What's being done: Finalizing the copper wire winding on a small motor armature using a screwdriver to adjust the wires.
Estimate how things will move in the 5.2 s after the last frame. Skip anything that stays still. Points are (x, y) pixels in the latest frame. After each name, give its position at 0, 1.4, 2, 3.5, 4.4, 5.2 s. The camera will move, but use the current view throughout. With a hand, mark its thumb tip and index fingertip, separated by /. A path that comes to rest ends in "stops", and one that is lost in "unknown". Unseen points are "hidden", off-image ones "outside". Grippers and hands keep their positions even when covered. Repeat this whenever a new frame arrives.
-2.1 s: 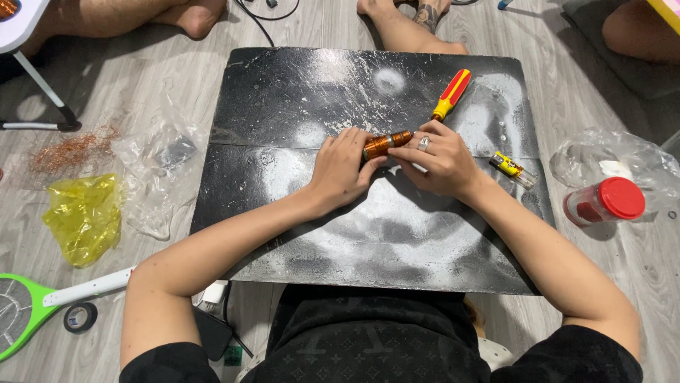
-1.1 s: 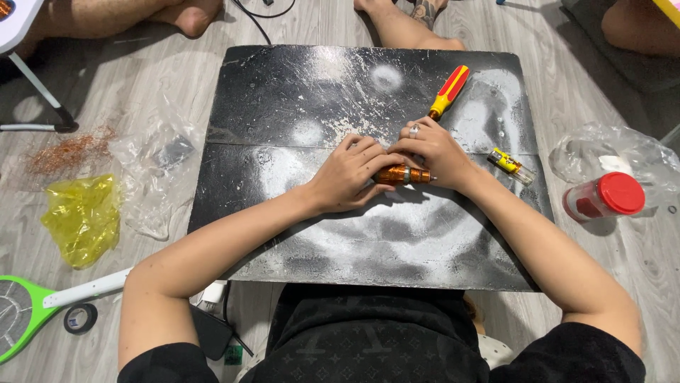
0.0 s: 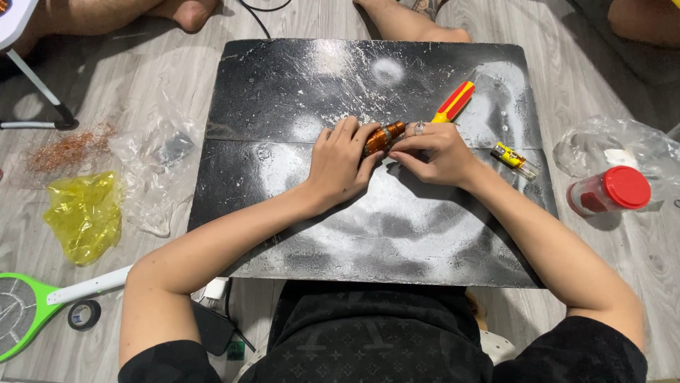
copper-wound motor armature: (379, 139) (403, 185) (388, 157) (397, 149) (400, 163) (391, 136)
red and yellow screwdriver: (438, 120) (422, 116) (425, 144) hidden (405, 113) (402, 170)
left hand: (381, 152)/(377, 128) (403, 196)/(412, 173) (390, 171)/(384, 143) (388, 164)/(392, 134) (395, 176)/(394, 152) (381, 148)/(381, 125)
right hand: (391, 151)/(393, 154) (393, 137)/(394, 138) (393, 138)/(394, 143) (409, 149)/(402, 140) (411, 123)/(415, 113) (406, 182)/(409, 167)

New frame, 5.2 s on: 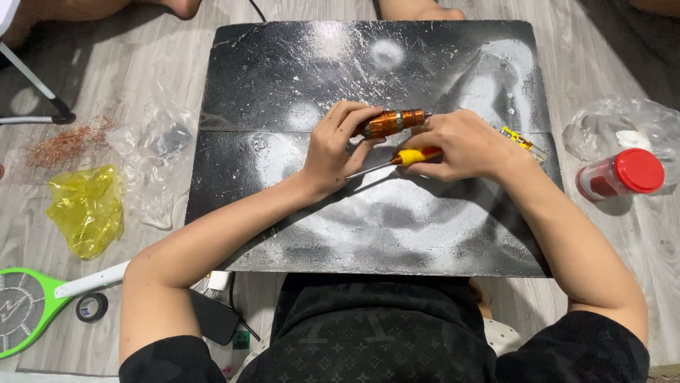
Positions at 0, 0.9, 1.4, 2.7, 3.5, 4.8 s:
copper-wound motor armature: (390, 122) (403, 145) (383, 130) (395, 125) (402, 142) (390, 118)
red and yellow screwdriver: (401, 159) (396, 111) (401, 132) (388, 175) (402, 127) (385, 140)
left hand: (380, 136)/(379, 111) (396, 156)/(398, 131) (380, 140)/(379, 114) (384, 140)/(386, 109) (390, 157)/(392, 126) (379, 131)/(380, 105)
right hand: (407, 170)/(410, 155) (409, 120)/(423, 119) (412, 155)/(413, 136) (394, 182)/(388, 164) (414, 143)/(414, 122) (394, 164)/(395, 139)

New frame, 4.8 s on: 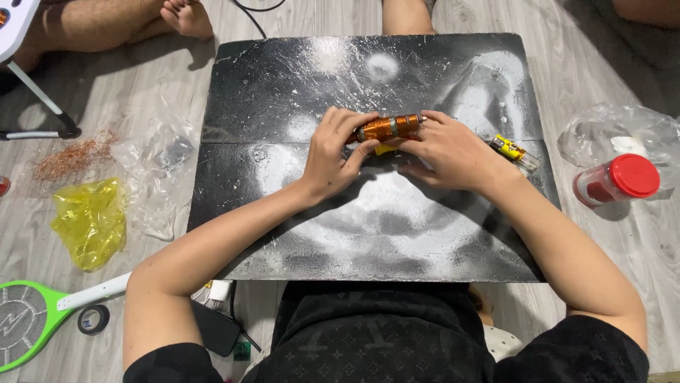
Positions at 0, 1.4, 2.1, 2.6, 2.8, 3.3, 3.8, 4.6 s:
copper-wound motor armature: (386, 128) (386, 135) (392, 146) (390, 146) (386, 151) stops
red and yellow screwdriver: (382, 149) (394, 162) stops
left hand: (376, 140)/(376, 115) (379, 146)/(373, 127) (389, 158)/(387, 128) (389, 158)/(389, 132) (391, 164)/(391, 131) (384, 164)/(387, 127) (383, 164)/(383, 131) (379, 167)/(380, 139)
right hand: (391, 171)/(392, 147) (408, 180)/(409, 151) (408, 157)/(401, 126) (405, 153)/(396, 129) (402, 154)/(393, 134) (401, 153)/(394, 131) stops

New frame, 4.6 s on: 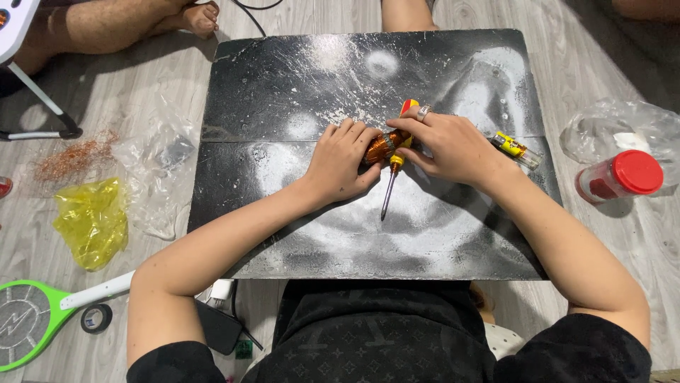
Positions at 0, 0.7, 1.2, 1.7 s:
copper-wound motor armature: (384, 147) (384, 147) (383, 146) (367, 151)

